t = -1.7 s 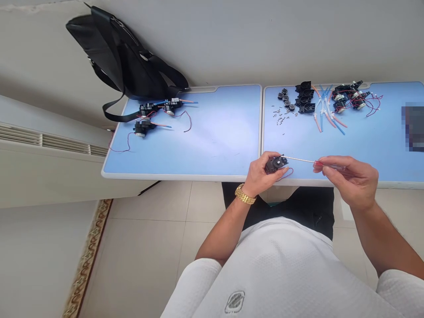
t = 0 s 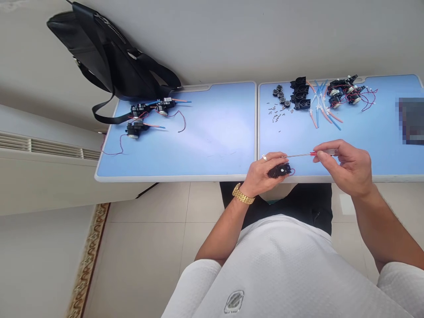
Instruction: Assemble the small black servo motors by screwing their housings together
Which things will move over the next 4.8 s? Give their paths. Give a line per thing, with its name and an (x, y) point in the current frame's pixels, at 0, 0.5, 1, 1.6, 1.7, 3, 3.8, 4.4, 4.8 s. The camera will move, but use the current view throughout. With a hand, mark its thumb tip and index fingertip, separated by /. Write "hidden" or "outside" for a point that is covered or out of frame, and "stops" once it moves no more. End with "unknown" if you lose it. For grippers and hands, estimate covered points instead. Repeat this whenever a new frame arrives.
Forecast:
small red and clear screwdriver: (311, 154) (310, 153) (307, 153) (311, 147) (312, 150) (297, 160) stops
right hand: (317, 153)/(313, 153) (317, 153)/(313, 153) (313, 152)/(311, 155) (319, 146)/(315, 150) (320, 148)/(315, 153) (303, 160)/(300, 165) stops

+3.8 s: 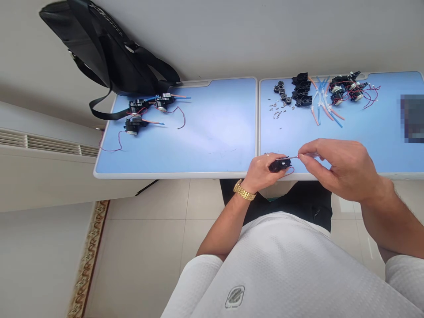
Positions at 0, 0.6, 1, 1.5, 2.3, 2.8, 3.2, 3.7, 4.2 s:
small red and clear screwdriver: (298, 156) (298, 157) (297, 158) (293, 162) stops
right hand: (305, 157)/(302, 161) (305, 156)/(303, 161) (303, 156)/(301, 161) (300, 164)/(301, 170) (292, 162)/(308, 170) (294, 160)/(305, 171) (295, 164)/(297, 173) (293, 161)/(297, 168) (292, 161)/(298, 169)

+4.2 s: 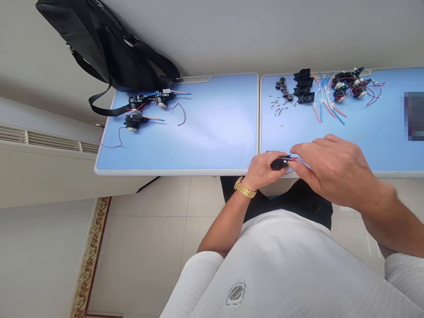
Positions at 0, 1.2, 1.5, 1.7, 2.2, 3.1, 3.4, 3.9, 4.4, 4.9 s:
small red and clear screwdriver: (293, 159) (292, 158) (294, 158) (294, 157) (295, 154) (297, 152) (297, 149) (295, 152) stops
right hand: (294, 158)/(300, 166) (294, 158)/(296, 167) (289, 158)/(308, 168) (292, 157)/(296, 162) (292, 155)/(299, 157) (293, 149)/(307, 158) (299, 148)/(294, 148) (295, 153)/(292, 153) (293, 150)/(299, 149) (293, 152)/(305, 155)

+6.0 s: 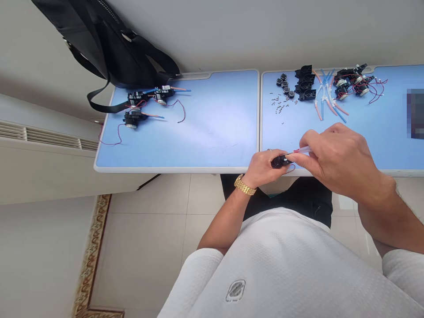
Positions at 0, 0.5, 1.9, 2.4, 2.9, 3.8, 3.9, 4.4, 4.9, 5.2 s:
small red and clear screwdriver: (298, 151) (331, 102) (318, 106) (318, 112) (311, 137) (312, 140) (312, 140) (315, 140) stops
left hand: (288, 164)/(289, 158) (289, 162)/(287, 150) (291, 163)/(287, 153) (289, 162)/(286, 150) (290, 162)/(287, 148) (292, 164)/(289, 151) stops
right hand: (290, 152)/(305, 155) (337, 100)/(331, 88) (322, 109)/(321, 104) (321, 112)/(322, 111) (314, 134)/(314, 135) (314, 137)/(315, 138) stops

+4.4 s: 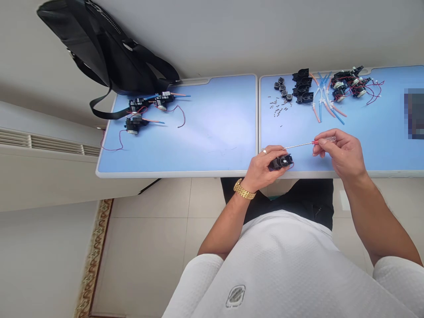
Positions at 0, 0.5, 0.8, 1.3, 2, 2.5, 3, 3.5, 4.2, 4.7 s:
right hand: (313, 139)/(315, 141) (314, 143)/(315, 144) (314, 141)/(316, 141) (323, 134)/(323, 137) (320, 134)/(317, 139) (320, 137)/(316, 141) (320, 139)/(317, 141) (319, 139)/(317, 142) (319, 140)/(316, 143) (325, 137)/(322, 140)

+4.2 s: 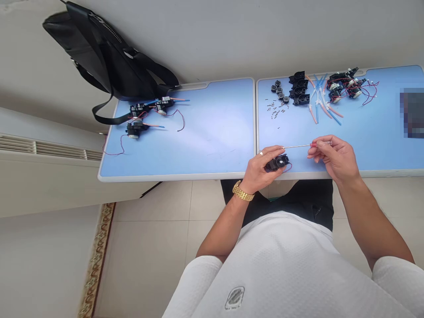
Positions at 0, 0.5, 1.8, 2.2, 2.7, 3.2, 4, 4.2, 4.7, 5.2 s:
small red and clear screwdriver: (311, 145) (315, 143) (313, 144) (313, 146) (315, 143) (314, 159) (308, 164) (306, 164) (305, 164) (303, 165)
left hand: (287, 168)/(286, 152) (288, 169)/(288, 152) (288, 170)/(289, 154) (288, 170)/(289, 157) (286, 168)/(286, 156) (283, 163)/(281, 152) stops
right hand: (315, 141)/(313, 144) (321, 138)/(318, 141) (316, 140)/(316, 142) (314, 143)/(315, 142) (317, 140)/(319, 140) (318, 159)/(315, 158) (313, 165)/(306, 168) (311, 164)/(305, 168) (311, 165)/(304, 169) (308, 167)/(301, 171)

